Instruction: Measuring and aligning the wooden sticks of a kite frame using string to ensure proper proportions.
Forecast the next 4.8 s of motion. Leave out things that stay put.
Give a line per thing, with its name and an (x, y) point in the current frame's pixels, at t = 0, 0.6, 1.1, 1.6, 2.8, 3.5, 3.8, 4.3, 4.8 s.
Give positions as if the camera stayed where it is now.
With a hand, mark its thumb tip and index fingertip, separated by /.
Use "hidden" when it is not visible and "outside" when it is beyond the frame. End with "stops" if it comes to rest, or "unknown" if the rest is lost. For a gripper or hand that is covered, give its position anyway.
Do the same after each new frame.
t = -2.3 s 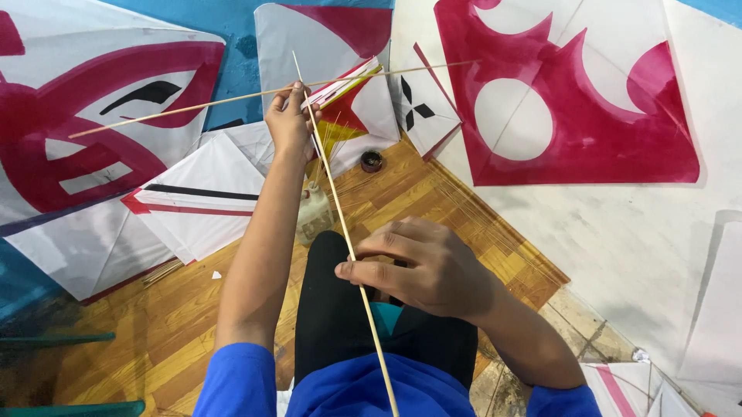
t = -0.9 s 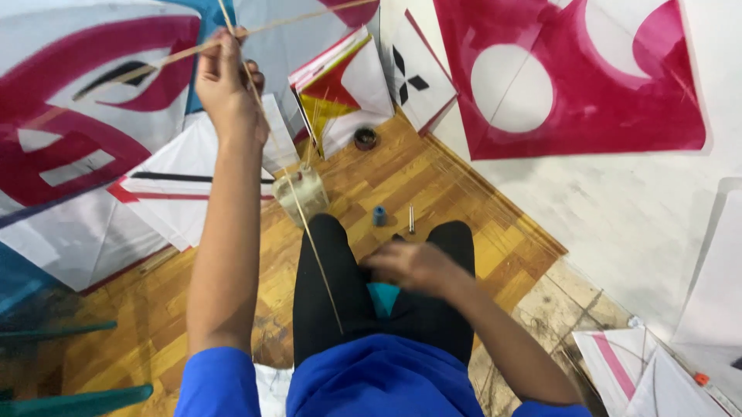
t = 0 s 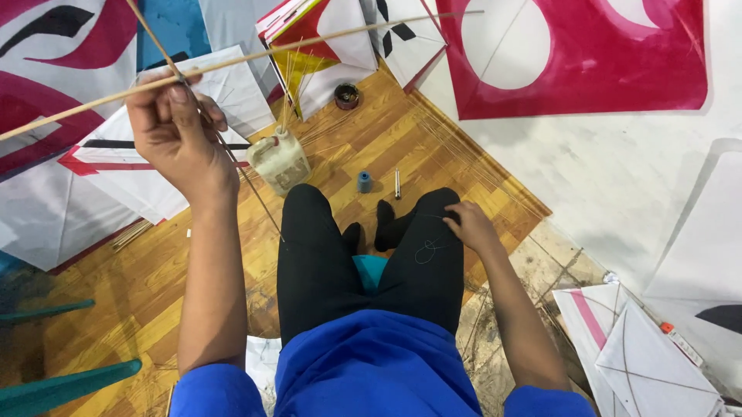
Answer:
crossed wooden stick kite frame: (182, 76) (182, 81) (170, 80) (146, 94) (144, 89) (106, 124) (70, 144) (50, 165) (38, 168)
thin string: (427, 250) (428, 252) (431, 253) hidden hidden hidden hidden hidden (478, 236)
left hand: (176, 88)/(167, 79) (172, 87)/(166, 76) (159, 86)/(152, 73) (140, 95)/(137, 87) (156, 123)/(148, 98) (446, 134)/(455, 128) (432, 134)/(438, 139) (417, 173)/(433, 167) (406, 168)/(421, 165)
right hand: (446, 220)/(449, 209) (427, 216)/(430, 210) (430, 184)/(428, 184) (498, 73)/(504, 65) (485, 108)/(490, 99) (480, 139)/(480, 130) (484, 146)/(484, 141) (471, 169)/(469, 165) (455, 168)/(452, 161)

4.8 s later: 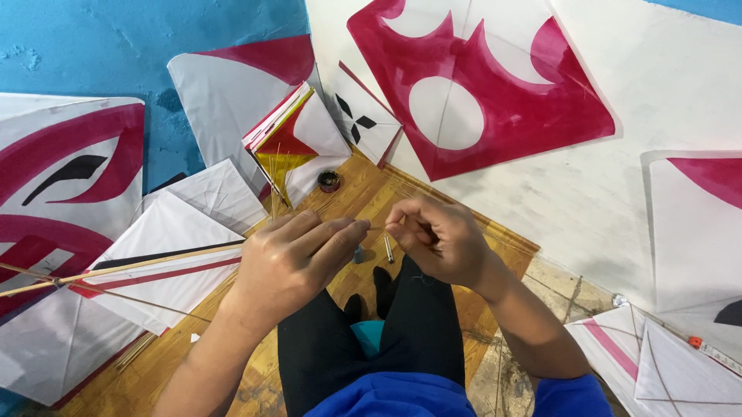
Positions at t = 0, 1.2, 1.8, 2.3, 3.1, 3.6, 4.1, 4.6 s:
crossed wooden stick kite frame: (58, 281) (72, 279) (65, 285) (69, 275) (84, 271) (75, 274) (85, 277) (89, 270)
thin string: (415, 276) (422, 285) (423, 287) (419, 289) (413, 295) hidden hidden hidden
left hand: (350, 231)/(361, 226) (362, 237)/(368, 233) (359, 242)/(369, 241) (359, 251)/(365, 249) (358, 256)/(366, 250) (356, 250)/(366, 246) (358, 251)/(364, 250) (358, 252)/(360, 251)
right hand: (393, 224)/(389, 219) (389, 235)/(388, 225) (389, 239)/(389, 231) (390, 243)/(388, 239) (389, 247)/(382, 241) (389, 247)/(384, 238) (388, 248)/(386, 242) (380, 250)/(374, 245)

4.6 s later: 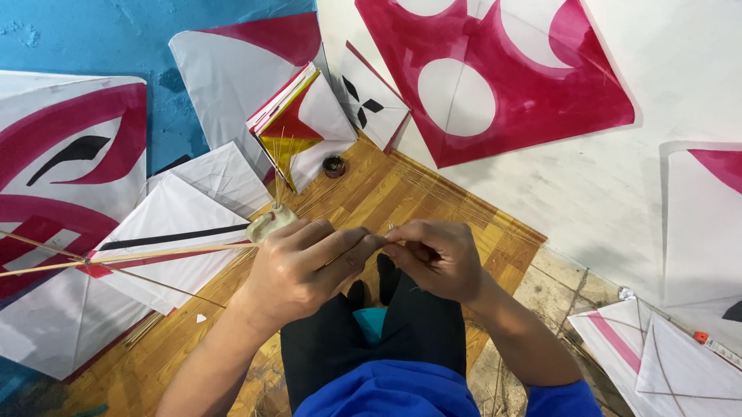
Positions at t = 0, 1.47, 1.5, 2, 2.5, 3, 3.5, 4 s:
crossed wooden stick kite frame: (86, 262) (35, 284) (33, 284) (66, 265) (47, 268) (70, 272) (38, 285) (60, 280)

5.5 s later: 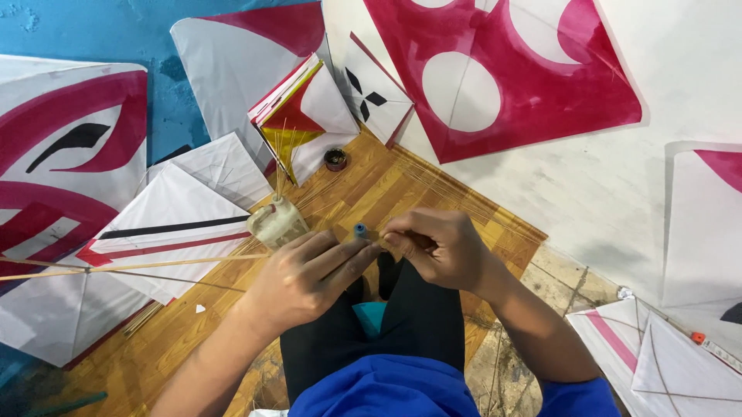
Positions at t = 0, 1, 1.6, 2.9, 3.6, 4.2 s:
crossed wooden stick kite frame: (88, 270) (77, 279) (64, 280) (81, 275) (59, 297) (64, 282)
left hand: (362, 255)/(372, 251) (358, 252)/(366, 248) (364, 251)/(370, 248) (368, 256)/(373, 251) (358, 239)/(365, 231) (358, 246)/(368, 241)
right hand: (387, 228)/(378, 234) (381, 246)/(374, 251) (394, 234)/(389, 243) (390, 235)/(378, 237) (386, 251)/(380, 254) (388, 224)/(376, 227)

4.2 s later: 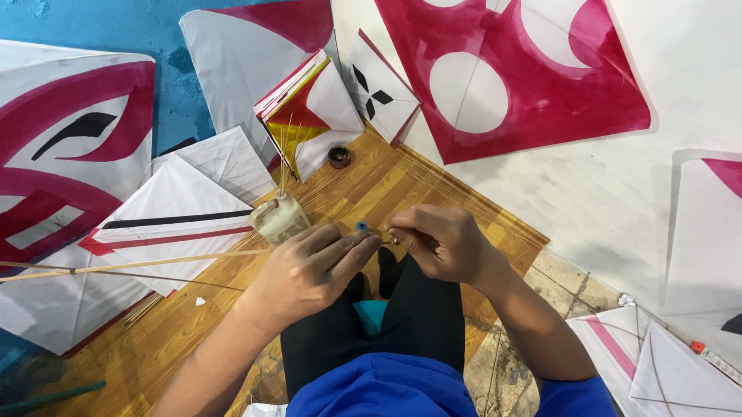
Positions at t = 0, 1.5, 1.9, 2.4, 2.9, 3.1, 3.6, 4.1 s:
crossed wooden stick kite frame: (72, 271) (77, 293) (65, 291) (57, 281) (19, 265) (26, 275) (25, 293) (24, 306)
thin string: hidden hidden hidden hidden hidden hidden (265, 79) (220, 62)
left hand: (364, 243)/(374, 239) (362, 247)/(371, 242) (362, 251)/(372, 248) (363, 235)/(374, 229) (309, 129)/(306, 119) (283, 90)/(283, 93) (225, 36)/(217, 36) (174, 26)/(164, 22)
right hand: (394, 222)/(383, 225) (384, 250)/(374, 254) (397, 247)/(393, 252) (392, 219)/(373, 222) (371, 235)/(362, 229) (360, 240)/(352, 234) (345, 273)/(341, 248) (345, 272)/(337, 263)

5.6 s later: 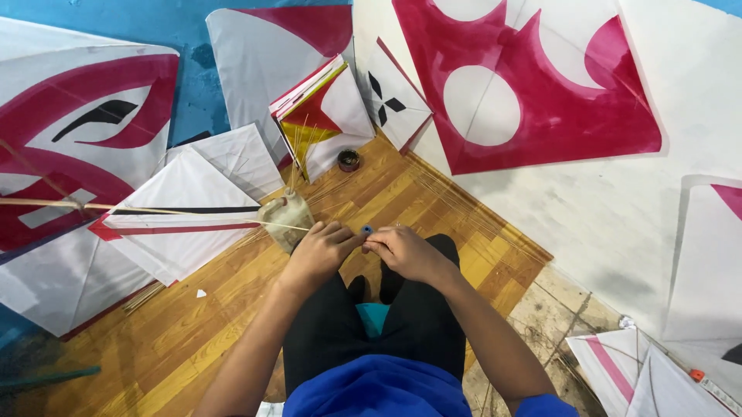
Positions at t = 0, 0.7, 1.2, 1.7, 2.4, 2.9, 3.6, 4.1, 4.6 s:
crossed wooden stick kite frame: (81, 206) (122, 294) (113, 303) (119, 316) (153, 300) (150, 289) (175, 281) (111, 312) (22, 257)
thin string: hidden hidden (317, 258) (435, 269) (435, 271) (435, 273) (431, 276) (366, 274) hidden
left hand: (357, 240)/(364, 238) (353, 256)/(358, 251) (350, 272)/(357, 265) (350, 278)/(359, 273) (352, 285)/(360, 282) (352, 284)/(361, 283) (349, 277)/(353, 291) (355, 275)/(356, 274) (362, 249)/(367, 248)
right hand: (368, 239)/(382, 259) (362, 250)/(363, 264) (370, 272)/(360, 275) (372, 280)/(358, 279) (369, 286)/(354, 288) (368, 293)/(354, 294) (367, 295)/(354, 303) (373, 276)/(358, 290) (378, 253)/(362, 271)

